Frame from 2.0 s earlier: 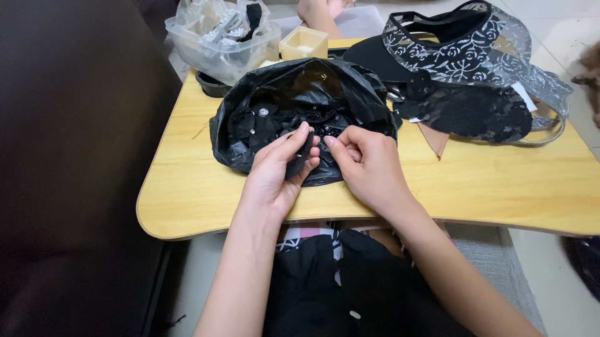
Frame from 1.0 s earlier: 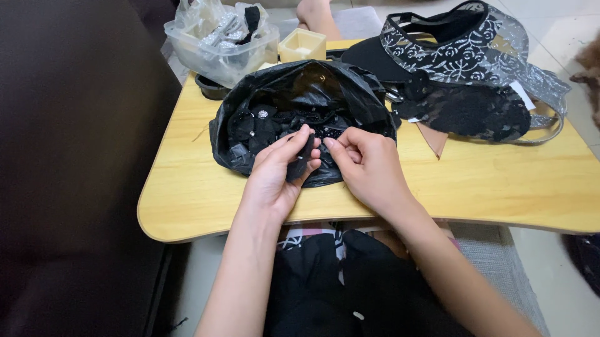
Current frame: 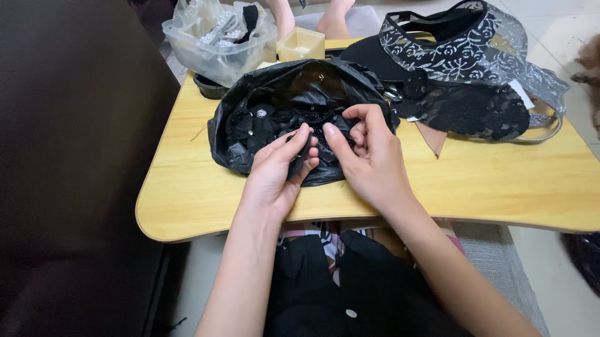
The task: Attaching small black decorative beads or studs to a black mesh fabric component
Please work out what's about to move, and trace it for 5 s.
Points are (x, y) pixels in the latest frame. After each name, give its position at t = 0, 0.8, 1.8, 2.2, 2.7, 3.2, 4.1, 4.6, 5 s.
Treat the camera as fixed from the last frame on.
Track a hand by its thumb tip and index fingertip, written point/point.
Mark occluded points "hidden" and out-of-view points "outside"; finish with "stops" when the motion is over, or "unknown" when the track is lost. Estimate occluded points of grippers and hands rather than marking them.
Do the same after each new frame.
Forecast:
black fabric flower piece: (299, 158) (300, 159) (301, 159) (301, 159) (301, 160) (301, 159) (303, 160) (270, 150) (206, 149)
thin sewing needle with thread: hidden (335, 126) (329, 130) (329, 131) (327, 133) (327, 134) (326, 135) (334, 128) (364, 113)
left hand: (306, 126)/(312, 130) (307, 126)/(314, 131) (308, 126)/(314, 131) (308, 126)/(314, 130) (307, 127)/(314, 130) (309, 127)/(315, 131) (308, 128)/(315, 130) (274, 116)/(283, 116) (203, 113)/(214, 112)
right hand: (332, 129)/(345, 119) (342, 127)/(332, 133) (340, 135)/(329, 130) (340, 136)/(330, 133) (338, 138)/(327, 137) (338, 139)/(328, 138) (337, 139)/(327, 138) (345, 132)/(334, 130) (370, 122)/(360, 121)

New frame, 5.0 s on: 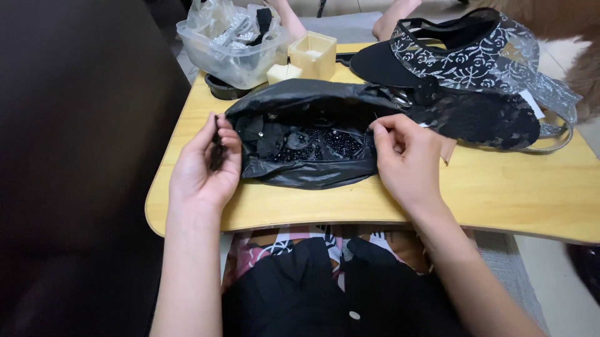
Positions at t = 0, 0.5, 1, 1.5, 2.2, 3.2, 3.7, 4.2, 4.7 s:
black fabric flower piece: (217, 150) (228, 152) (222, 153) (230, 143) (341, 147) (346, 156) (349, 157) (352, 160) (345, 158)
thin sewing needle with thread: (375, 119) (373, 123) (381, 121) (378, 119) (354, 133) (361, 137) (363, 136) hidden hidden
left hand: (215, 114)/(225, 114) (225, 121)/(236, 122) (221, 123)/(230, 123) (228, 112)/(239, 110) (351, 139)/(349, 139) (357, 140)/(358, 139) (365, 138)/(364, 137) (364, 140)/(363, 144) (358, 137)/(354, 140)
right hand: (380, 128)/(371, 127) (377, 133)/(368, 131) (383, 132)/(377, 131) (382, 130)/(373, 128) (370, 127)/(366, 123) (368, 131)/(365, 132) (370, 133)/(368, 132) (365, 136)/(366, 133) (355, 145)/(354, 128)

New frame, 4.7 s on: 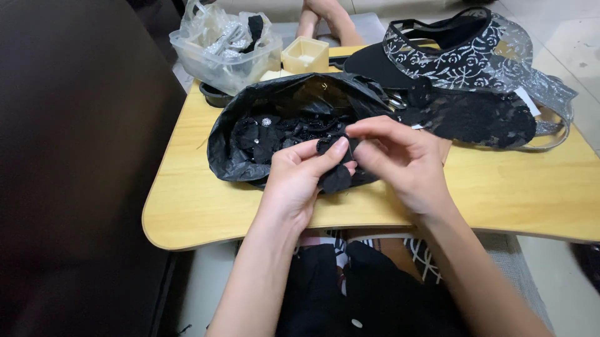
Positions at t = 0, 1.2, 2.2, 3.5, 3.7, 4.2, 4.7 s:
black fabric flower piece: (337, 163) (257, 147) (279, 147) (263, 147) (261, 140) (270, 146) (272, 149)
thin sewing needle with thread: hidden (424, 107) (412, 115) (403, 113) (400, 114) (397, 117) (395, 117)
left hand: (349, 141)/(346, 144) (268, 137)/(263, 127) (265, 122)/(286, 135) (248, 122)/(266, 134) (245, 115)/(262, 127) (253, 124)/(271, 133) (258, 124)/(276, 136)
right hand: (345, 150)/(343, 133) (430, 107)/(423, 114) (417, 117)/(410, 123) (409, 123)/(400, 123) (406, 124)/(399, 124) (404, 126)/(396, 127) (401, 127)/(394, 126)

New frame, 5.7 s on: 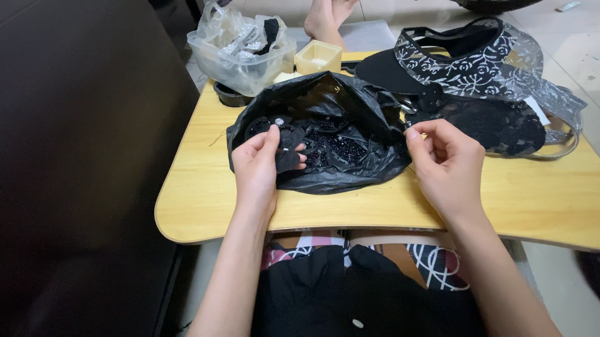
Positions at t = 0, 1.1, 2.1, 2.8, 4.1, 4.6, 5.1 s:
black fabric flower piece: (288, 150) (288, 150) (258, 140) (254, 128) (328, 165) (311, 163) (306, 160)
thin sewing needle with thread: (408, 124) (405, 127) (417, 124) hidden hidden hidden (343, 136)
left hand: (276, 126)/(291, 136) (277, 127)/(291, 137) (267, 125)/(257, 129) (259, 112)/(257, 111) (340, 168)/(341, 164) (327, 162)/(330, 155) (318, 158)/(325, 146)
right hand: (414, 132)/(408, 132) (412, 133)/(406, 133) (423, 130)/(417, 132) (393, 133)/(382, 129) (335, 130)/(330, 136) (384, 114)/(375, 115) (353, 139)/(346, 138)

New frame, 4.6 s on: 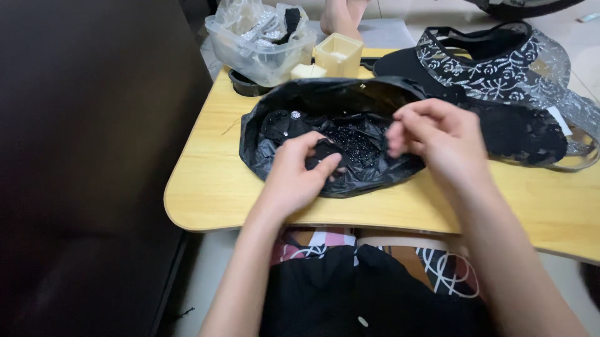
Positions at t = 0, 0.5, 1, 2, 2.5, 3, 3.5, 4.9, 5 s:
black fabric flower piece: (324, 157) (322, 154) (336, 167) (350, 162) (349, 163) (348, 161) (349, 163) (337, 167) (339, 169)
thin sewing needle with thread: hidden (359, 132) (372, 134) (366, 137) (366, 136) (365, 136) (366, 135) (366, 136) (367, 141)
left hand: (341, 158)/(344, 151) (334, 153)/(341, 141) (347, 172)/(353, 165) (354, 164)/(358, 160) (353, 162)/(357, 161) (351, 162)/(355, 159) (352, 163)/(358, 162) (348, 164)/(351, 162) (349, 167)/(351, 166)
right hand: (404, 113)/(394, 113) (370, 136)/(362, 134) (376, 143)/(373, 140) (381, 145)/(378, 143) (381, 145)/(378, 145) (381, 145)/(378, 145) (380, 145)/(377, 144) (378, 135)/(374, 134) (376, 146)/(374, 142)

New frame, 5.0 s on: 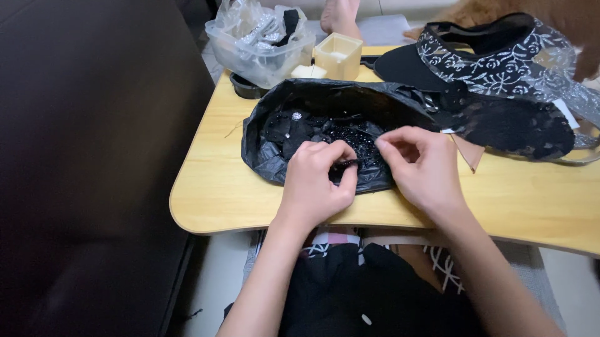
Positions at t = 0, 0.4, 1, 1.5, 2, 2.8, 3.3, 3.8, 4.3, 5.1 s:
thin sewing needle with thread: (369, 139) (365, 166) (363, 166) (364, 165) (363, 164) (362, 164) (368, 149) (367, 155) (367, 164) (366, 163)
right hand: (379, 144)/(376, 140) (377, 166)/(372, 159) (377, 169)/(371, 162) (377, 168)/(371, 160) (377, 169)/(372, 159) (374, 167)/(371, 159) (378, 154)/(373, 139) (380, 156)/(372, 148) (378, 161)/(373, 157) (377, 160)/(373, 156)

